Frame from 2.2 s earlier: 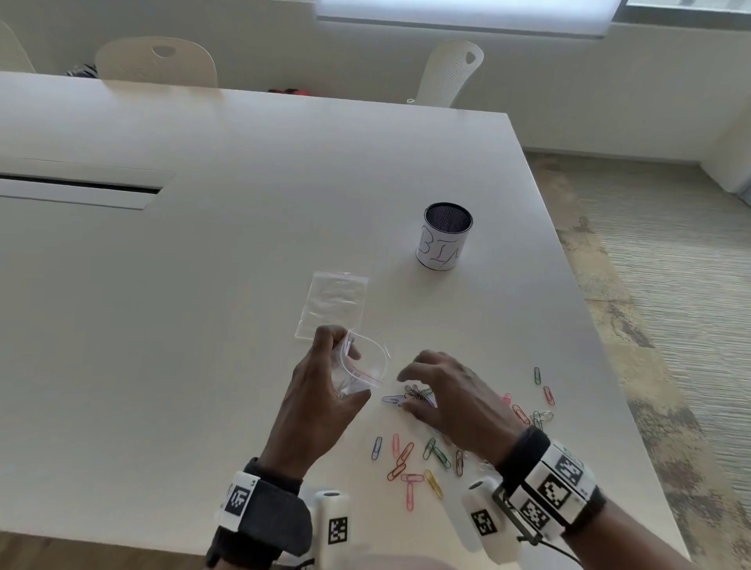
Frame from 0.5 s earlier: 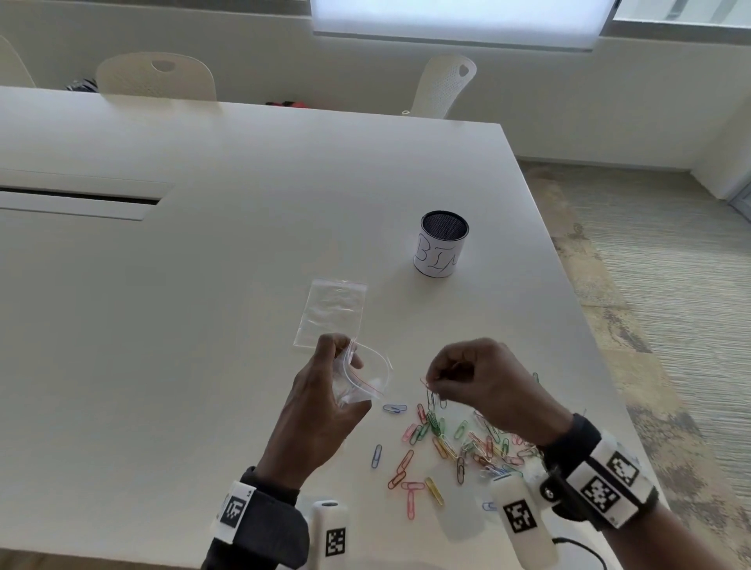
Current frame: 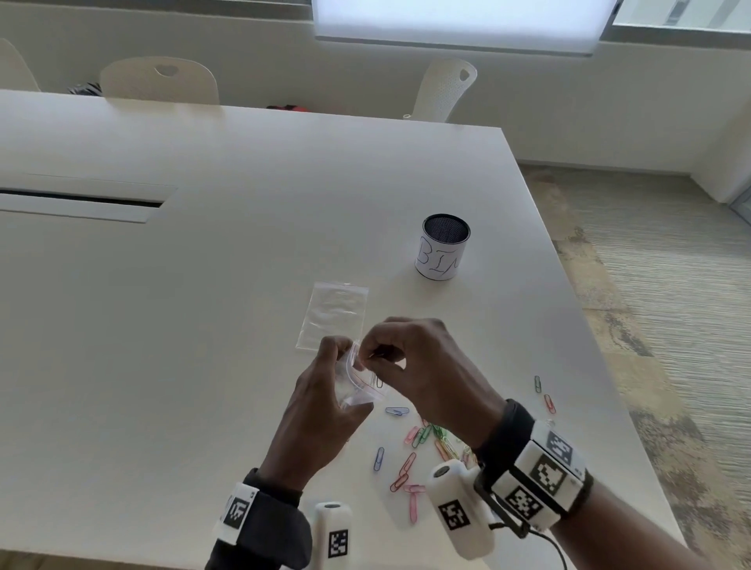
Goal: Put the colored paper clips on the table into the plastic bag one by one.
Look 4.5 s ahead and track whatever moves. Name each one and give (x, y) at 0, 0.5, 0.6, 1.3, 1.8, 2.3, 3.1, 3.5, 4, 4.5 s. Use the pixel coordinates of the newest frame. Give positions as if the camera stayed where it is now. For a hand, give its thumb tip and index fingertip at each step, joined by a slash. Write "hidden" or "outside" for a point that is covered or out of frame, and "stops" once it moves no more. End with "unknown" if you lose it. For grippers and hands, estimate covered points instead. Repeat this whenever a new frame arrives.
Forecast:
right hand: (369, 362)/(367, 366) (410, 360)/(405, 363) (412, 384)/(405, 383) (411, 469)/(414, 467) (416, 478)/(417, 473) (407, 462)/(409, 464) (431, 435)/(427, 445) (437, 419)/(435, 427) (395, 367)/(391, 357) (398, 349)/(392, 351)

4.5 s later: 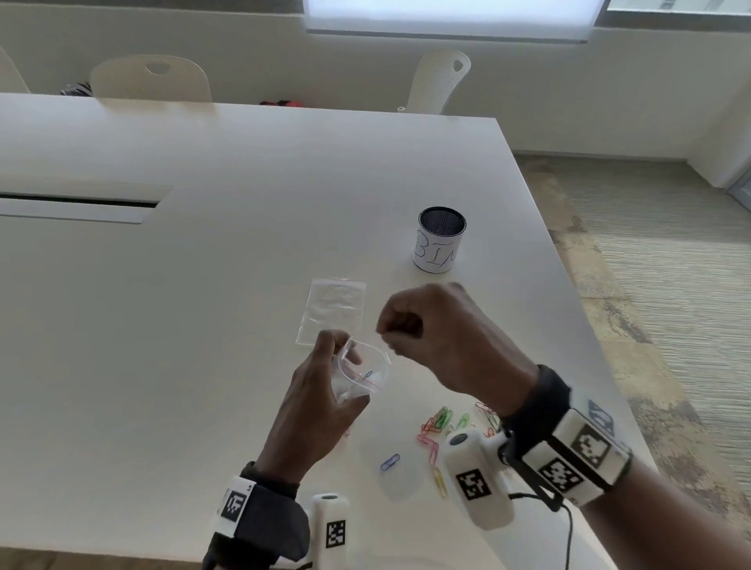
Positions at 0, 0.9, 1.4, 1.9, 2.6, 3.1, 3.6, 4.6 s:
clear zip bag being filled: (360, 371) (359, 375) (354, 373) (360, 370) (387, 371) (385, 371) (375, 374) (403, 389)
bunch of colored paper clips: (452, 423) (459, 442) (487, 439) (480, 419) (488, 424) stops
left hand: (360, 395)/(351, 355) (362, 393)/(352, 358) (359, 394)/(348, 358) (368, 388)/(354, 353) (390, 392)/(379, 356) (395, 392)/(386, 351) (387, 389)/(383, 353) (417, 410)/(409, 365)
right hand: (396, 341)/(389, 343) (436, 461)/(436, 453) (448, 430)/(440, 403) (460, 448)/(440, 406) (463, 401)/(462, 401) (404, 349)/(403, 347) (387, 366)/(383, 364) (512, 444)/(525, 390)

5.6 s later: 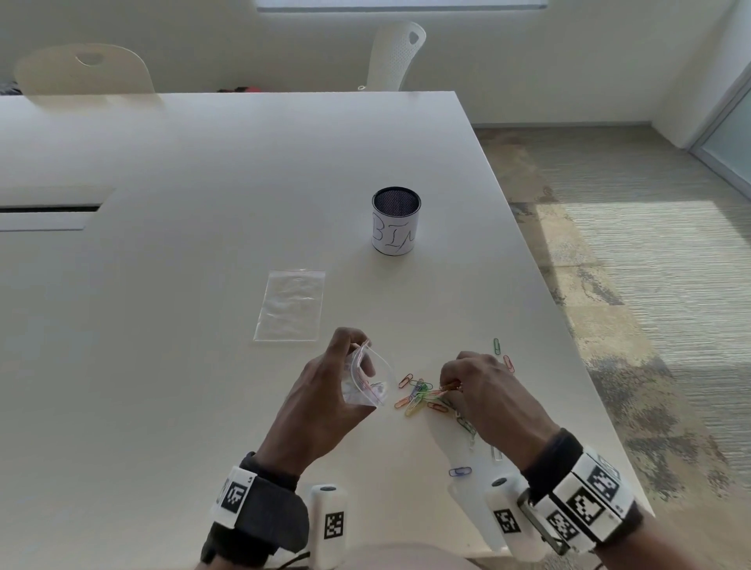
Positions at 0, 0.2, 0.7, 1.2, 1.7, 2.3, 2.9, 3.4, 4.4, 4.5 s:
bunch of colored paper clips: (429, 397) (440, 397) (440, 397) (440, 397) (440, 397) (440, 397) (431, 392) (413, 397) (403, 429) (403, 429)
left hand: (382, 398)/(368, 353) (382, 393)/(367, 351) (379, 388)/(364, 342) (370, 384)/(365, 342) (378, 381)/(368, 342) (382, 393)/(371, 350) (383, 394)/(368, 350) (377, 396)/(366, 352) stops
right hand: (448, 387)/(440, 388) (452, 382)/(446, 377) (401, 353)/(396, 341) (365, 359)/(349, 363) (483, 372)/(489, 335) (498, 341)/(495, 329) (428, 424)/(419, 360) (444, 395)/(424, 395) (375, 370)/(358, 367) (374, 367)/(354, 364)

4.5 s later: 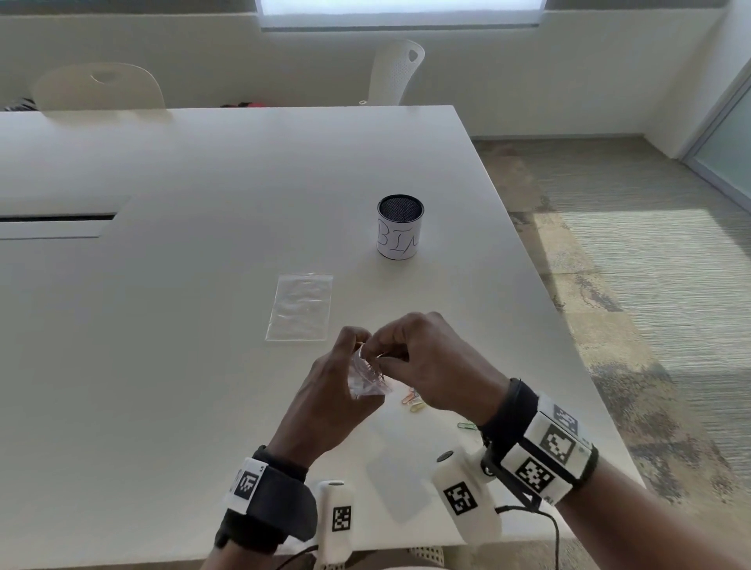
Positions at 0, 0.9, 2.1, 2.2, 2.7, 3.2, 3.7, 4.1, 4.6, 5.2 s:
clear zip bag being filled: (366, 377) (373, 366) (375, 361) (376, 361) (376, 366) stops
bunch of colored paper clips: (414, 401) (414, 401) (429, 383) (428, 385) (412, 381) (446, 400) (446, 400) (446, 400) (449, 396) (428, 386)
blue paper clip: (465, 462) (465, 462) (465, 462) (465, 462) (465, 462) (465, 462) (465, 462) (465, 462) (448, 429) hidden
right hand: (384, 361)/(365, 358) (442, 353)/(440, 339) (431, 412)/(415, 392) (429, 403)/(419, 399) (439, 380)/(423, 387) (417, 341)/(417, 334) (392, 346)/(385, 344) (466, 446)/(477, 372) (450, 422)/(460, 391) (421, 425)/(413, 360)

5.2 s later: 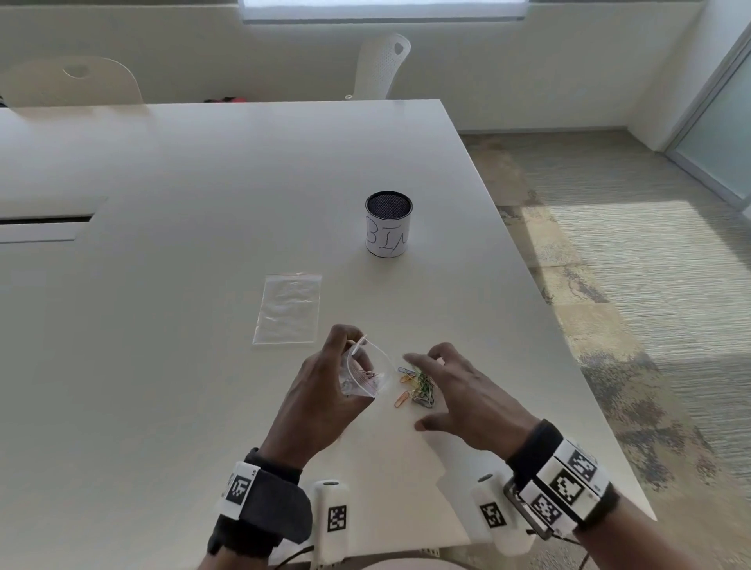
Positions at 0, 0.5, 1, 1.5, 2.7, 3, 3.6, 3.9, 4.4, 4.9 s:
bunch of colored paper clips: (420, 388) (401, 390) (408, 383) (408, 383) (402, 384) (401, 384) (407, 379) stops
left hand: (377, 390)/(365, 350) (376, 385)/(366, 347) (374, 381)/(363, 341) (369, 377)/(364, 337) (375, 376)/(359, 337) (373, 377)/(356, 339) (368, 380)/(357, 337) stops
right hand: (414, 426)/(405, 361) (421, 388)/(413, 405) (419, 354)/(419, 350) (362, 341)/(355, 345) (398, 397)/(397, 405) (422, 380)/(416, 388) (364, 354)/(371, 348) (399, 324)/(398, 322) (432, 362)/(431, 365) (416, 373)/(419, 374)

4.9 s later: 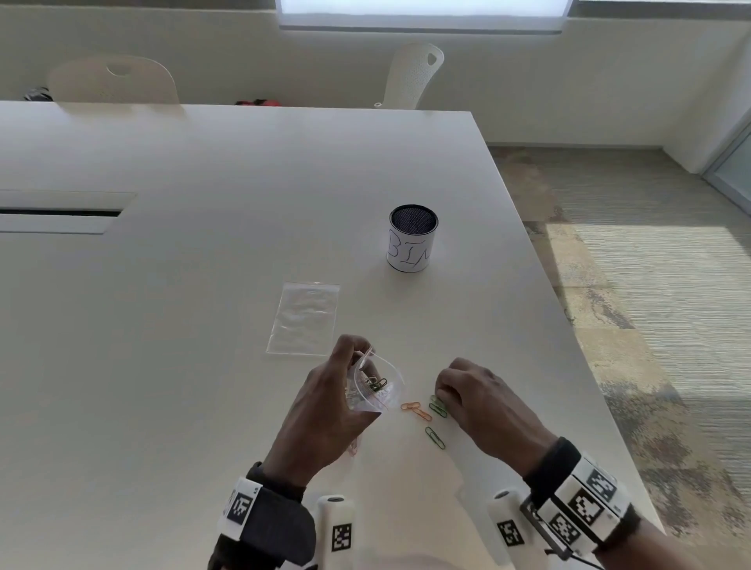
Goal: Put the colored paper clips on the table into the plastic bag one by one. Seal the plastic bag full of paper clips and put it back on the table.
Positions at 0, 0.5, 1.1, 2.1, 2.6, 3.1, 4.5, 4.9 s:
clear zip bag being filled: (374, 384) (369, 388) (370, 384) (360, 391) (353, 385) (363, 388) (393, 395) (391, 401)
bunch of colored paper clips: (428, 410) (408, 406) (411, 423) (363, 374) (363, 391) (362, 410) (391, 411) (388, 415)
left hand: (381, 405)/(373, 360) (381, 404)/(369, 361) (382, 403)/(368, 361) (372, 406)/(368, 362) (377, 401)/(362, 355) (319, 346)/(351, 344) (388, 396)/(380, 393) (387, 386)/(387, 363)
right hand: (431, 399)/(435, 400) (406, 414)/(406, 407) (424, 418)/(414, 412) (371, 374)/(369, 375) (363, 405)/(364, 394) (386, 365)/(390, 376) (435, 370)/(442, 368) (431, 379)/(432, 379)

